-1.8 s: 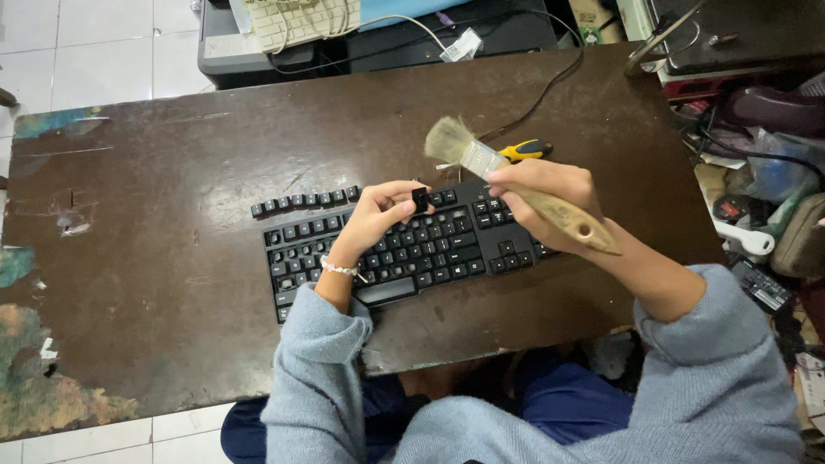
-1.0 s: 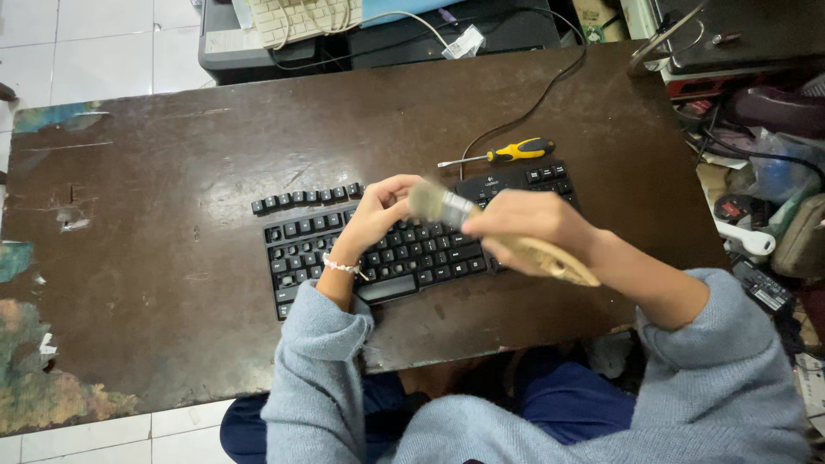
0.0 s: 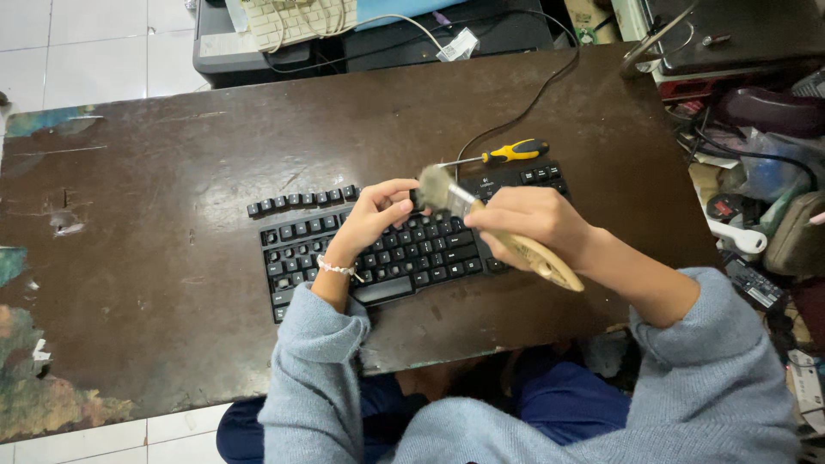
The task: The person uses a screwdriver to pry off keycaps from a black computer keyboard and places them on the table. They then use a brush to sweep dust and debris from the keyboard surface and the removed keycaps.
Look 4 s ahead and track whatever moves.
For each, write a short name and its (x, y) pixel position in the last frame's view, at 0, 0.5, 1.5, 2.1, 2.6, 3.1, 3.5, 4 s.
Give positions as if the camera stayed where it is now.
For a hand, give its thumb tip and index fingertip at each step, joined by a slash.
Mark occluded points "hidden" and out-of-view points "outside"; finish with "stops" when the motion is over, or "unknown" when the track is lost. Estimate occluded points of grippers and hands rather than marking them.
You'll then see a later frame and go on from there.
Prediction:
wooden-handled paintbrush: (498, 227) (487, 224) (492, 235) (474, 239) (467, 242) (498, 173) (518, 183) (497, 204)
wide black keycap: (418, 198) (421, 202) hidden (403, 179) stops
left hand: (407, 204)/(419, 187) (418, 208)/(426, 194) (410, 199)/(419, 181) (397, 188)/(412, 172) (413, 191)/(417, 173) stops
right hand: (487, 228)/(469, 223) (481, 229)/(458, 217) (482, 237)/(457, 226) (461, 240)/(442, 232) (456, 243)/(434, 236) (487, 180)/(476, 163) (501, 189)/(491, 172) (485, 202)/(475, 177)

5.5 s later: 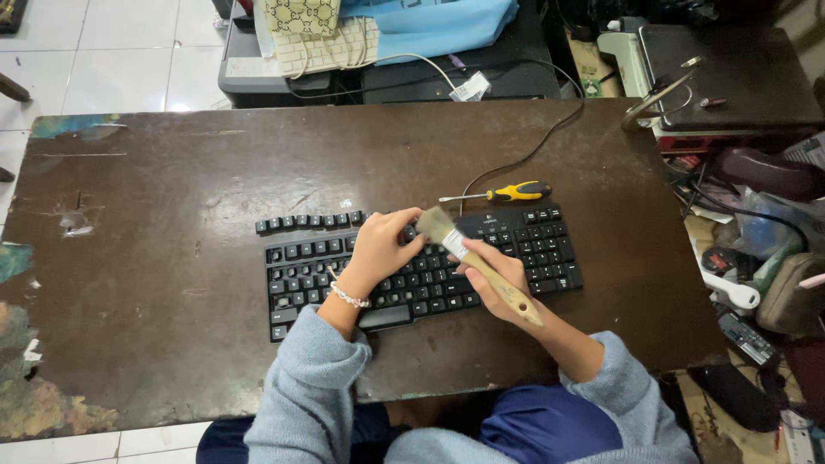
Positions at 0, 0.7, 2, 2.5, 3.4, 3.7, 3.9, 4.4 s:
right hand: (467, 270)/(460, 241) (465, 269)/(453, 250) (462, 279)/(449, 254) (477, 266)/(464, 245) (468, 275)/(452, 257) (472, 269)/(460, 247) (479, 261)/(467, 240) (474, 268)/(461, 248)

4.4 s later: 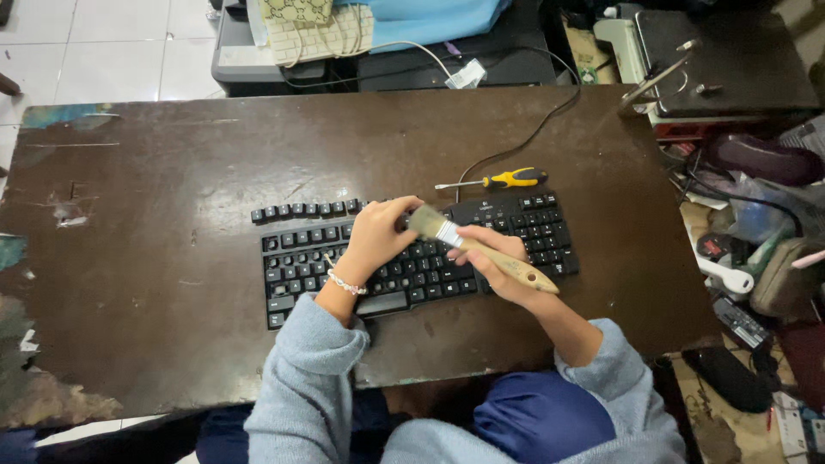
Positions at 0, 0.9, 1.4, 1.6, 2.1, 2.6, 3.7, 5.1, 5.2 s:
wooden-handled paintbrush: (482, 250) (501, 244) (494, 260) (508, 235) (503, 247) (493, 252) (519, 233) stops
wide black keycap: (404, 222) (422, 219) (423, 212) (433, 217) (431, 218) (428, 217) (453, 229) stops
left hand: (414, 229)/(422, 203) (427, 228)/(427, 209) (421, 221)/(433, 202) (427, 225)/(438, 209) (427, 228)/(432, 211) (430, 227)/(433, 207) (456, 238)/(458, 233) (448, 239)/(456, 232) (446, 242)/(452, 231)
right hand: (470, 252)/(457, 233) (489, 249)/(478, 226) (480, 260)/(465, 244) (499, 238)/(493, 213) (495, 248)/(493, 218) (480, 250)/(476, 229) (509, 229)/(511, 208) stops

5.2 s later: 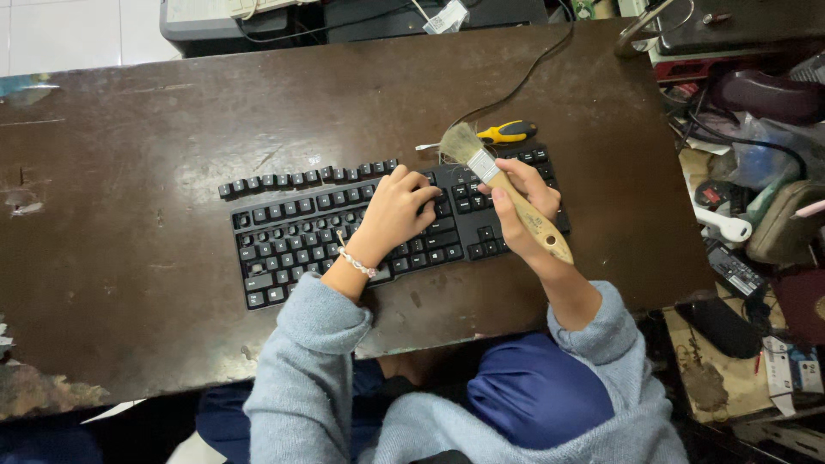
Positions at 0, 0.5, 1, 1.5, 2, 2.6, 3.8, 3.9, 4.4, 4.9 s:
wooden-handled paintbrush: (505, 193) (507, 193) (505, 193) (513, 191) (512, 192) (519, 183) (476, 201) (444, 215) (445, 223) (476, 208)
left hand: (430, 206)/(436, 194) (435, 202)/(442, 197) (433, 204)/(441, 196) (428, 199)/(431, 191) (434, 202)/(442, 198) (438, 224)/(441, 196) (402, 186)/(407, 162) (393, 184)/(397, 158) (395, 191)/(395, 163) (396, 181)/(407, 163)
right hand: (497, 186)/(494, 164) (495, 190)/(495, 164) (497, 188)/(495, 165) (506, 185)/(503, 162) (501, 184)/(499, 161) (510, 176)/(510, 154) (462, 204)/(460, 176) (432, 224)/(430, 192) (433, 227)/(427, 202) (469, 214)/(471, 183)

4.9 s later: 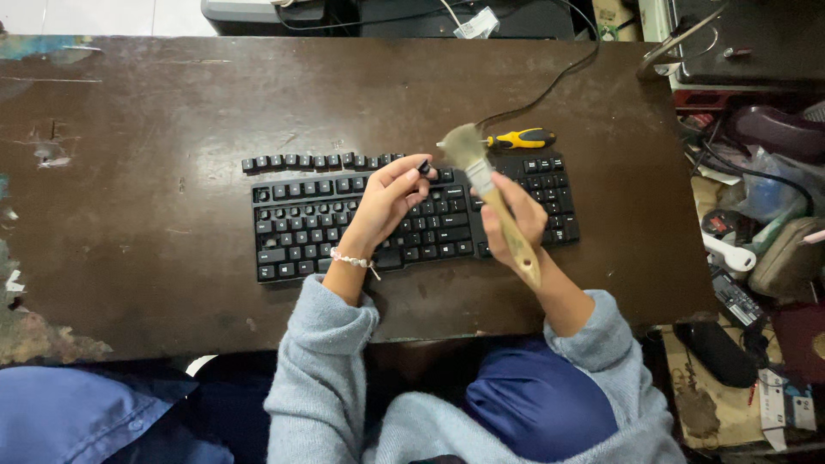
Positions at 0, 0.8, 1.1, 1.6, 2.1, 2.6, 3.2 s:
wooden-handled paintbrush: (494, 205) (477, 220) (463, 238) (481, 212) (470, 229) (472, 216) (473, 226)
small black keycap: (424, 168) (410, 162) (409, 163) (417, 167) (407, 160) (412, 161) (414, 164)
left hand: (417, 173)/(429, 158) (405, 165)/(423, 152) (401, 165)/(418, 157) (409, 168)/(425, 159) (400, 163)/(415, 150) (405, 167)/(418, 155) (408, 168)/(421, 159)
right hand: (487, 209)/(491, 180) (467, 222)/(468, 199) (453, 240)/(443, 218) (475, 223)/(482, 194) (460, 234)/(458, 209) (464, 228)/(469, 196) (464, 227)/(465, 204)

